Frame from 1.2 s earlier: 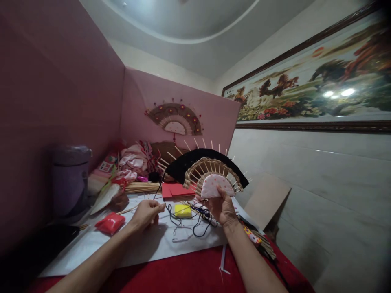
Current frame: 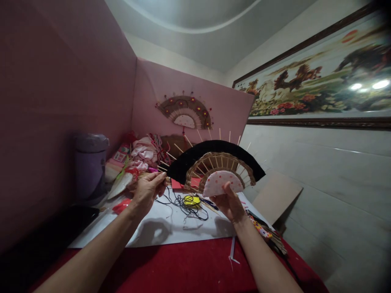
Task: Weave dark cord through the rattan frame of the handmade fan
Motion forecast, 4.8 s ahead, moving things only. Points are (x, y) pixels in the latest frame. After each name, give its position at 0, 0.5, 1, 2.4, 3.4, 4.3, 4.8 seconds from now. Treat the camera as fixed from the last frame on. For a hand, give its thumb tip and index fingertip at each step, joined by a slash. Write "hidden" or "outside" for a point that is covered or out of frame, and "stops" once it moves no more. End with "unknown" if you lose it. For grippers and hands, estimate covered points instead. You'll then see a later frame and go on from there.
left hand: (167, 173)/(166, 179) (169, 175)/(166, 178) (170, 178)/(168, 178) (166, 177)/(164, 177) (160, 172)/(154, 172) (161, 178)/(161, 178) (159, 177)/(160, 178)
right hand: (227, 182)/(219, 180) (218, 186)/(216, 180) (222, 183)/(218, 179) (216, 180)/(213, 178) stops

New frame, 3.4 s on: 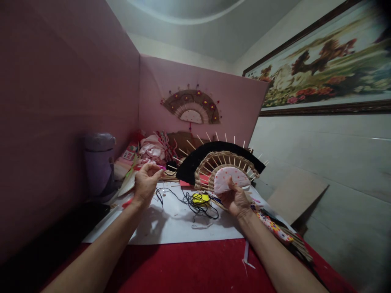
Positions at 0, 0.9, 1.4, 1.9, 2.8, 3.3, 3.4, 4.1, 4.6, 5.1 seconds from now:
left hand: (166, 170)/(160, 169) (167, 175)/(168, 176) (166, 175)/(166, 175) (166, 175)/(166, 176) (176, 183)/(178, 185) (167, 174)/(167, 174) (167, 172)/(167, 174) (177, 180)/(173, 185) (179, 179)/(177, 183) (175, 182)/(178, 179)

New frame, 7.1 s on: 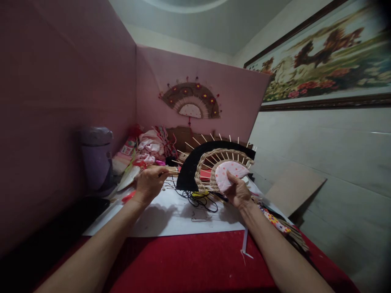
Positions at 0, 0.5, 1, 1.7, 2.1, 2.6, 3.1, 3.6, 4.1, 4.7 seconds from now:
black woven fan with pink center: (216, 160) (216, 160) (215, 161) (215, 161) (214, 162) (214, 162) (215, 161) (209, 168) (208, 169) (203, 175)
black cord: (197, 199) (197, 200) (197, 202) (197, 204) (197, 204) (196, 204) (196, 203) (176, 191) (176, 190) (173, 195)
left hand: (169, 172)/(170, 171) (169, 172)/(170, 171) (170, 173)/(167, 173) (175, 172)/(167, 179) (180, 180)/(178, 184) (182, 182)/(181, 187) (182, 182)/(181, 184) (178, 181)/(173, 184) (169, 176)/(171, 178) (172, 178)/(171, 180)
right hand: (225, 172)/(226, 170) (226, 172)/(227, 169) (225, 174)/(226, 170) (229, 174)/(226, 169) (227, 174)/(225, 169) (227, 174)/(225, 169) (229, 174)/(226, 169) (224, 177)/(223, 172) (223, 177)/(221, 171) (219, 181)/(215, 178)

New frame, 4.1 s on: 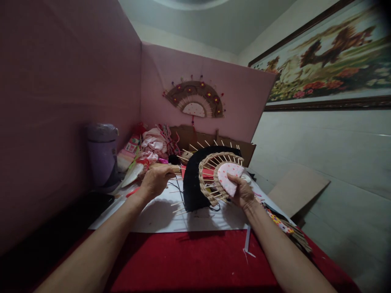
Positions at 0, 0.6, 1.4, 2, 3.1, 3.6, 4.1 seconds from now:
black woven fan with pink center: (211, 168) (206, 173) (208, 176) (208, 178) (204, 188) stops
black cord: (179, 188) (176, 192) (174, 190) (175, 189) (170, 189) (173, 194) (170, 193)
left hand: (173, 174)/(174, 176) (176, 176)/(174, 178) (181, 184)/(179, 186) (181, 179)/(176, 183) (176, 175)/(167, 178) (174, 176)/(166, 181) (179, 179)/(171, 183)
right hand: (226, 176)/(224, 170) (222, 180)/(218, 177) (227, 179)/(221, 176) (227, 181)/(220, 176) (224, 187)/(219, 185) (228, 185)/(220, 182) (226, 186)/(219, 185)

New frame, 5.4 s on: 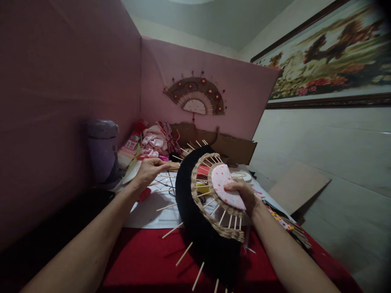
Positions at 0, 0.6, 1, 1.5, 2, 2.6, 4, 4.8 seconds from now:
black woven fan with pink center: (203, 191) (202, 192) (202, 192) (204, 194) (206, 194) (206, 191) (221, 154) (230, 149)
black cord: (170, 185) (171, 189) (170, 188) (171, 189) (170, 191) (170, 193) (186, 198) (190, 195)
left hand: (173, 164)/(167, 170) (178, 178)/(172, 180) (169, 179)/(167, 181) (170, 168)/(168, 167) (174, 168)/(171, 168) (178, 173)/(176, 174) (191, 192)/(191, 193) (195, 184)/(196, 188)
right hand: (225, 189)/(219, 188) (222, 189)/(217, 187) (222, 188)/(217, 187) (228, 192)/(219, 190) (230, 191)/(219, 189) (228, 188)/(219, 186) (230, 170)/(229, 165) (236, 165)/(233, 160)

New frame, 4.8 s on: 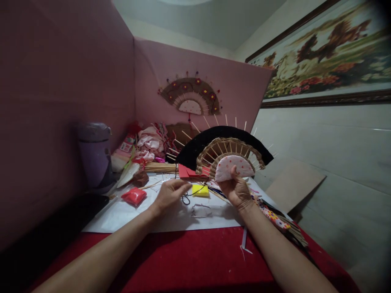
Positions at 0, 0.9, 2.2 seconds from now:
black cord: (186, 197) (174, 196) (174, 196)
left hand: (191, 186)/(191, 190) (170, 166)/(169, 170) (176, 170)/(176, 174)

